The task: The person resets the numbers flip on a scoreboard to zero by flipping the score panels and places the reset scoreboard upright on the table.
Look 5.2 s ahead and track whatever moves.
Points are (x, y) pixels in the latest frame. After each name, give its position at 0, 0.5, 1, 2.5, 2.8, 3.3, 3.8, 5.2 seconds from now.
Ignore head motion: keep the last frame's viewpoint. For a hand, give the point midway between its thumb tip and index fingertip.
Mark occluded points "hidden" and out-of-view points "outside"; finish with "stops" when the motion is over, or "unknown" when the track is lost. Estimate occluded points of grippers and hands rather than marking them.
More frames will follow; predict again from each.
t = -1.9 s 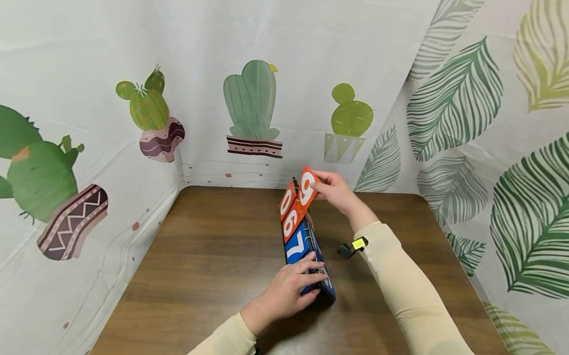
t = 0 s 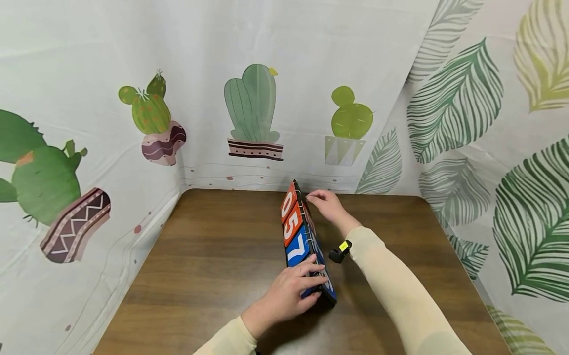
orange number card (5/4): hidden hidden hidden (317, 223) (317, 220) (322, 216) (323, 204) (277, 213)
right hand: (300, 197) (307, 211) (303, 215) (315, 226) (315, 219) (321, 210) (327, 194) (282, 214)

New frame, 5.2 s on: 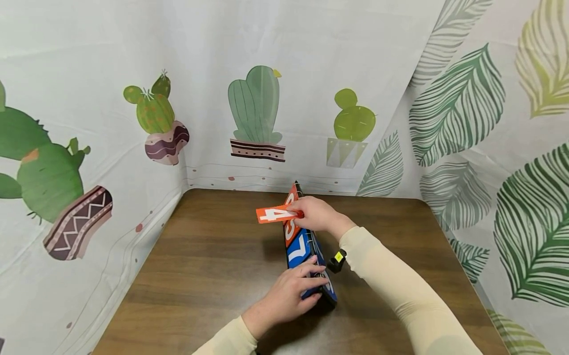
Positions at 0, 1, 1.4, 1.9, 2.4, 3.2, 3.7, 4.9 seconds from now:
orange number card (5/4): (278, 214) (292, 226) (296, 229) stops
right hand: (284, 215) (288, 221) (298, 200) (302, 212) (305, 218) (313, 219) (323, 224) (322, 209)

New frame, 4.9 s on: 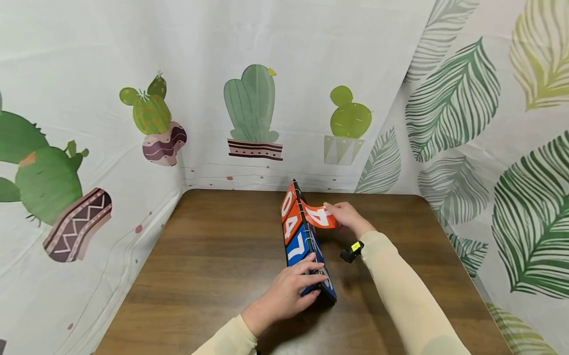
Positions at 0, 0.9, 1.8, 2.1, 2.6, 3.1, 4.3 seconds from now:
orange number card (4/3): (320, 216) (298, 196) (278, 225) (279, 229) (273, 209) (275, 209) (288, 228)
right hand: (320, 207) (291, 192) (272, 224) (272, 229) (265, 215) (276, 210) (276, 220)

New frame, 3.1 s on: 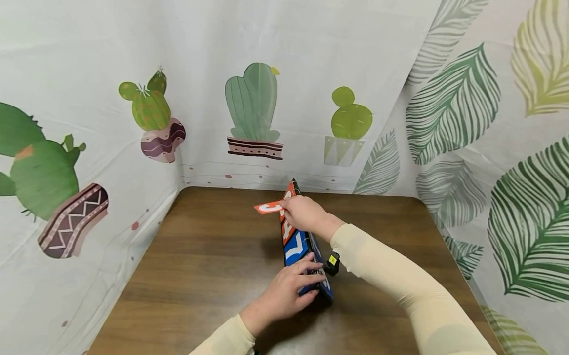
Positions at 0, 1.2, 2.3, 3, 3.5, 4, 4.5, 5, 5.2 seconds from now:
orange number card (4/3): (275, 208) (288, 227) stops
orange number card (3/2): hidden hidden hidden hidden (316, 221) (316, 222) (318, 218) (322, 202) (320, 198)
right hand: (275, 209) (276, 220) (302, 215) (301, 218) (312, 214) (317, 218) (317, 218) (328, 192) (325, 183)

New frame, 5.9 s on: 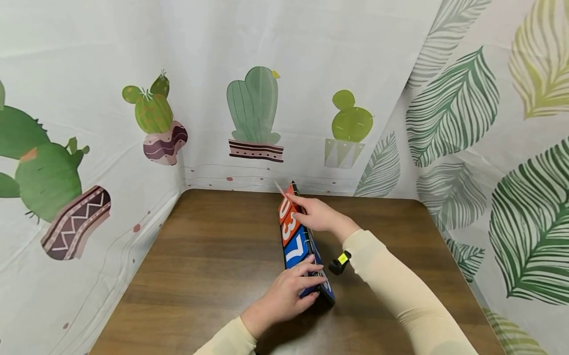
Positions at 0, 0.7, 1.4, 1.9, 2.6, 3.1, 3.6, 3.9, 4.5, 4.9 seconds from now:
orange number card (3/2): (287, 198) (282, 226) (289, 226) stops
orange number card (2/1): hidden hidden hidden hidden hidden (312, 225) (316, 220) (317, 220) (317, 199) (304, 193)
right hand: (284, 204) (285, 222) (284, 213) (303, 209) (301, 218) (307, 221) (319, 220) (319, 214) (322, 185) (297, 192)

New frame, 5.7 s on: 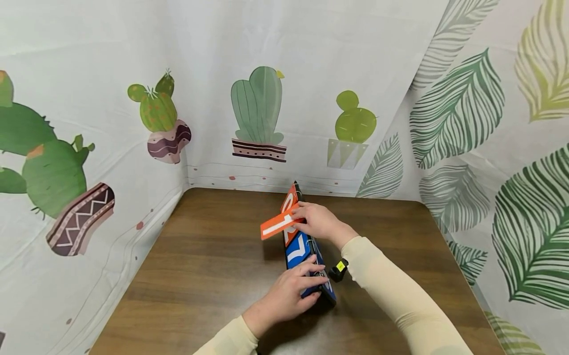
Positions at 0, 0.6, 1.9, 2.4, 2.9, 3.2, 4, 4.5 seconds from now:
orange number card (2/1): (279, 224) (287, 230) (292, 226) stops
orange number card (1/0): hidden hidden hidden (312, 224) (316, 222) (320, 219) (325, 203) (305, 194)
right hand: (285, 221) (289, 227) (301, 213) (304, 217) (314, 223) (323, 216) (334, 189) (297, 194)

